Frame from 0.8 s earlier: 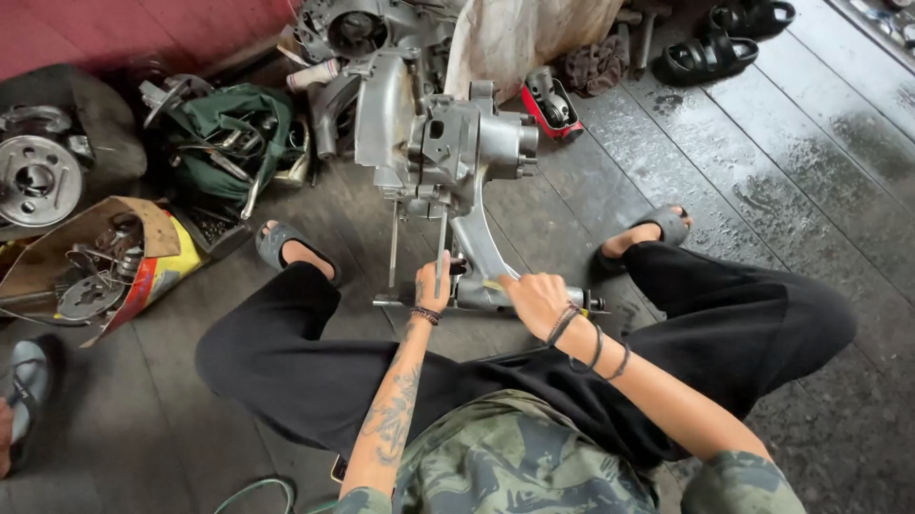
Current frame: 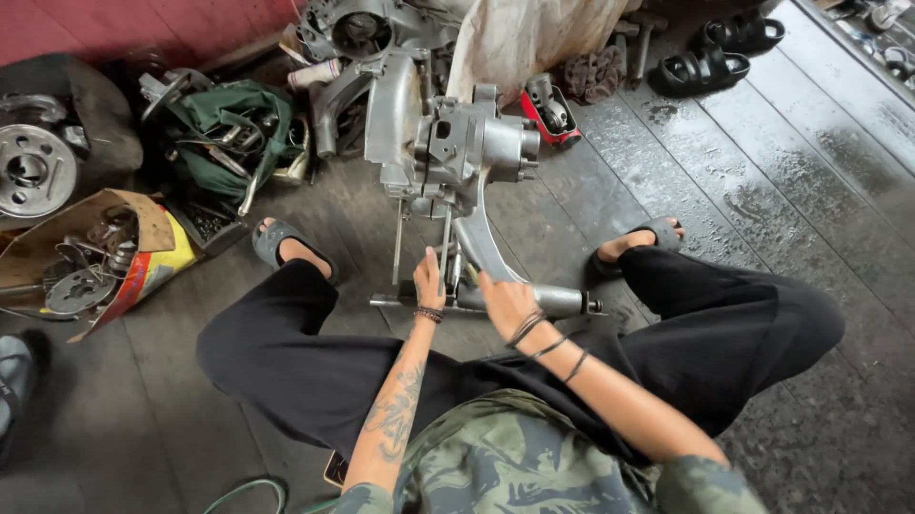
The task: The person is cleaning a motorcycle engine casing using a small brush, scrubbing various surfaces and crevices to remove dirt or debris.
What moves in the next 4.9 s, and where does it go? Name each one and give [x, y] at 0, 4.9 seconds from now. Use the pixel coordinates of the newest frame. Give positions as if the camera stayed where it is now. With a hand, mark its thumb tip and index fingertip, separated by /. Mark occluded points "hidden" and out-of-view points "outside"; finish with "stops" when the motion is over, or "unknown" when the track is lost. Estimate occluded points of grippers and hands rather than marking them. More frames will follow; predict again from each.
small yellow-handled brush: [476, 277] [522, 239]
left hand: [429, 242]/[445, 273] [352, 434]/[363, 405]
right hand: [495, 290]/[488, 283] [495, 246]/[509, 234]

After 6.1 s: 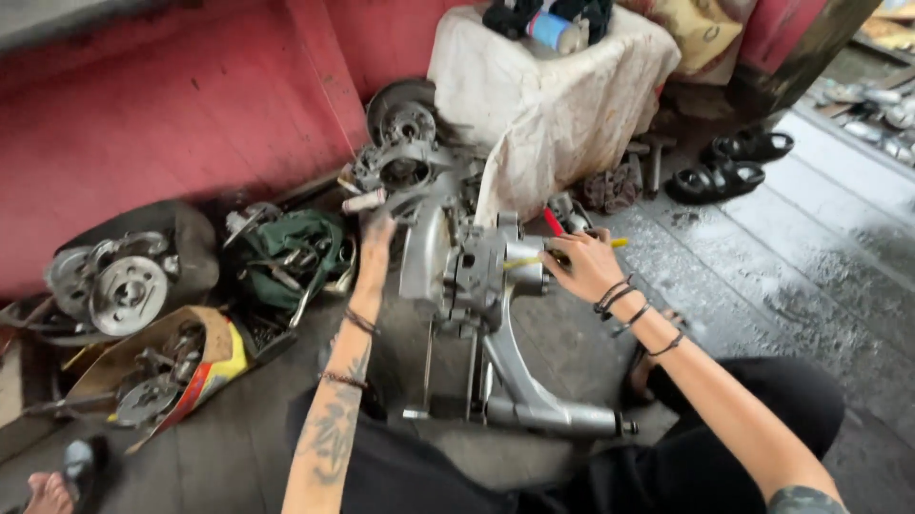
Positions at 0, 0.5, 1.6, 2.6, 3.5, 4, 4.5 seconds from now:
small yellow-handled brush: [563, 253] [524, 225] [642, 423] [534, 351] [537, 344] [537, 340] [539, 336]
left hand: [397, 229]/[395, 219] [411, 240]/[415, 247] [413, 264]/[416, 270] [423, 262]/[412, 249] [414, 252]/[413, 245] [405, 260]/[408, 250] [414, 267]/[417, 248]
right hand: [545, 259]/[552, 258] [489, 251]/[512, 237] [616, 415]/[634, 422] [524, 343]/[536, 366] [512, 343]/[537, 350] [508, 336]/[537, 345] [509, 336]/[539, 342]

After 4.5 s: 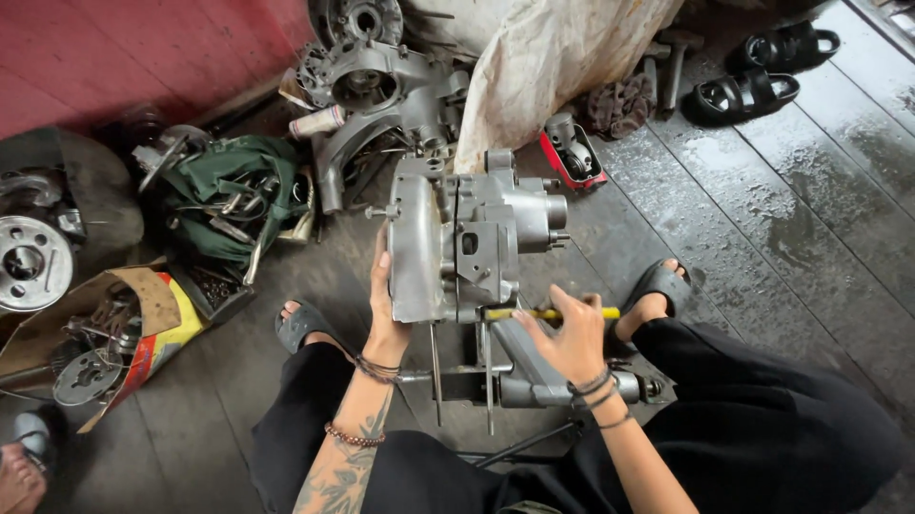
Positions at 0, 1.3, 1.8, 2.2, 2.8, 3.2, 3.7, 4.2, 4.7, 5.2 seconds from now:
small yellow-handled brush: [549, 314] [553, 331] [546, 335] [535, 333] [539, 333] [548, 334] [574, 345] [538, 379] [520, 357] [494, 370]
right hand: [513, 314]/[547, 321] [525, 319]/[546, 332] [523, 321]/[541, 334] [526, 319]/[532, 339] [527, 322]/[532, 343] [522, 328]/[542, 340] [549, 325]/[562, 335] [529, 366]/[522, 354] [527, 373]/[518, 339] [495, 380]/[490, 357]

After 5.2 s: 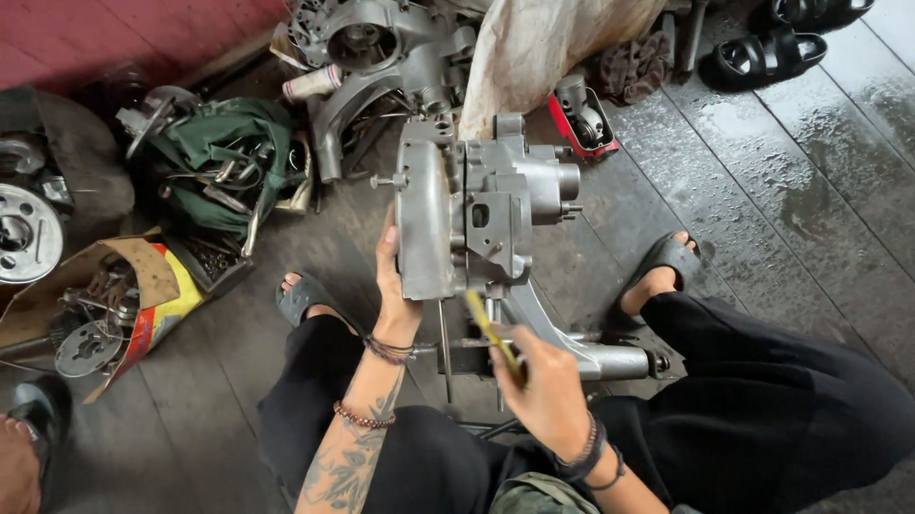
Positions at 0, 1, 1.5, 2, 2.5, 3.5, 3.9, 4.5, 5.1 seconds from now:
small yellow-handled brush: [500, 347] [528, 183] [471, 184] [477, 201] [482, 172] [494, 150] [470, 123] [485, 173] [501, 178]
left hand: [391, 234]/[405, 197] [407, 219]/[412, 184] [400, 216]/[413, 190] [377, 224]/[417, 187] [355, 231]/[406, 185] [368, 235]/[407, 187] [384, 235]/[408, 191] [374, 229]/[407, 187] [380, 199]/[380, 183]
right hand: [501, 357]/[497, 333] [453, 226]/[482, 220] [421, 231]/[439, 210] [433, 253]/[451, 233] [430, 226]/[452, 223] [435, 209]/[453, 194] [415, 182]/[434, 161] [427, 231]/[453, 210] [447, 218]/[470, 203]

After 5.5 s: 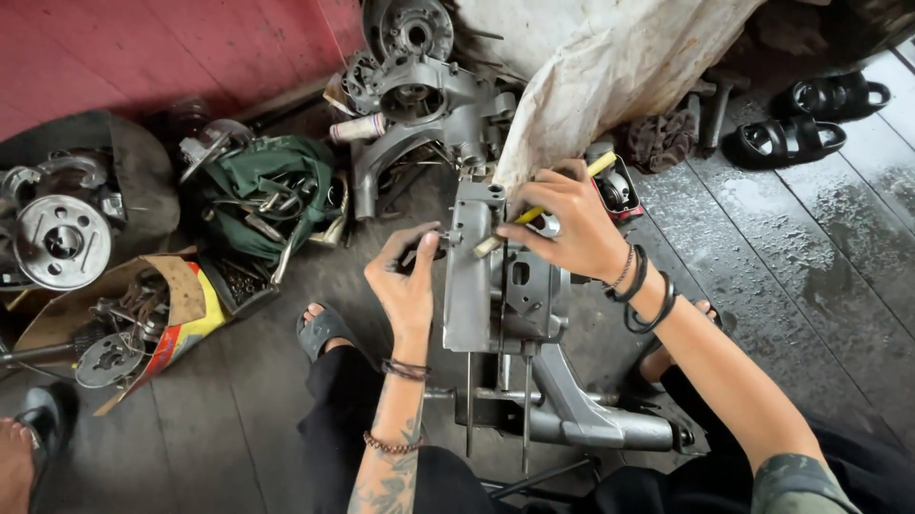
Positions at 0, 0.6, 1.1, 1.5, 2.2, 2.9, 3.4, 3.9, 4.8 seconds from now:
small yellow-handled brush: [543, 207] [541, 193] [542, 165] [537, 171] [533, 177] [522, 154] [513, 160] [517, 163] [512, 155]
left hand: [434, 232]/[438, 228] [434, 214]/[441, 232] [426, 212]/[425, 236] [439, 230]/[433, 205] [428, 223]/[441, 223] [416, 221]/[418, 228] [432, 222]/[437, 225] [419, 205]/[418, 247] [428, 208]/[428, 239]
right hand: [496, 230]/[512, 223] [500, 215]/[513, 210] [492, 184]/[510, 181] [493, 186]/[510, 185] [493, 195]/[509, 191] [471, 203]/[489, 182] [472, 189]/[490, 175] [475, 192]/[487, 184] [469, 187]/[480, 166]

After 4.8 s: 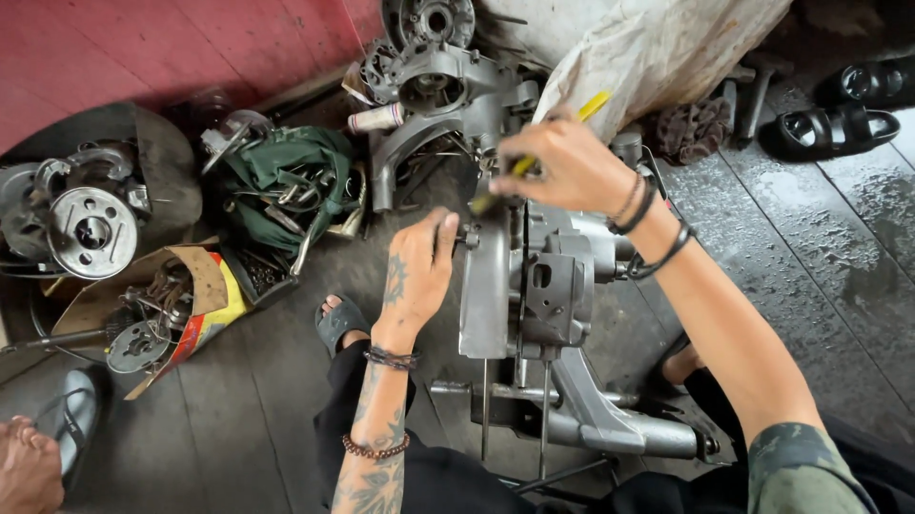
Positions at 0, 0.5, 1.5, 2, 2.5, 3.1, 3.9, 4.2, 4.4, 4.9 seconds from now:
small yellow-handled brush: [539, 153] [548, 139] [546, 150] [548, 155] [566, 146] [599, 223] [580, 255] [579, 305] [580, 299] [577, 318]
left hand: [451, 211]/[450, 243] [453, 225]/[451, 212] [445, 234]/[445, 226] [461, 245]/[441, 202] [404, 242]/[454, 204] [419, 251]/[463, 196] [410, 254]/[456, 197] [414, 254]/[453, 201] [420, 256]/[448, 206] [441, 256]/[452, 222]
right hand: [493, 187]/[505, 164] [496, 185]/[501, 156] [496, 190]/[509, 162] [494, 183]/[509, 163] [508, 189]/[521, 165] [510, 234]/[536, 237] [523, 272]/[537, 286] [511, 319]/[528, 312] [509, 319]/[530, 314] [526, 331]/[549, 328]

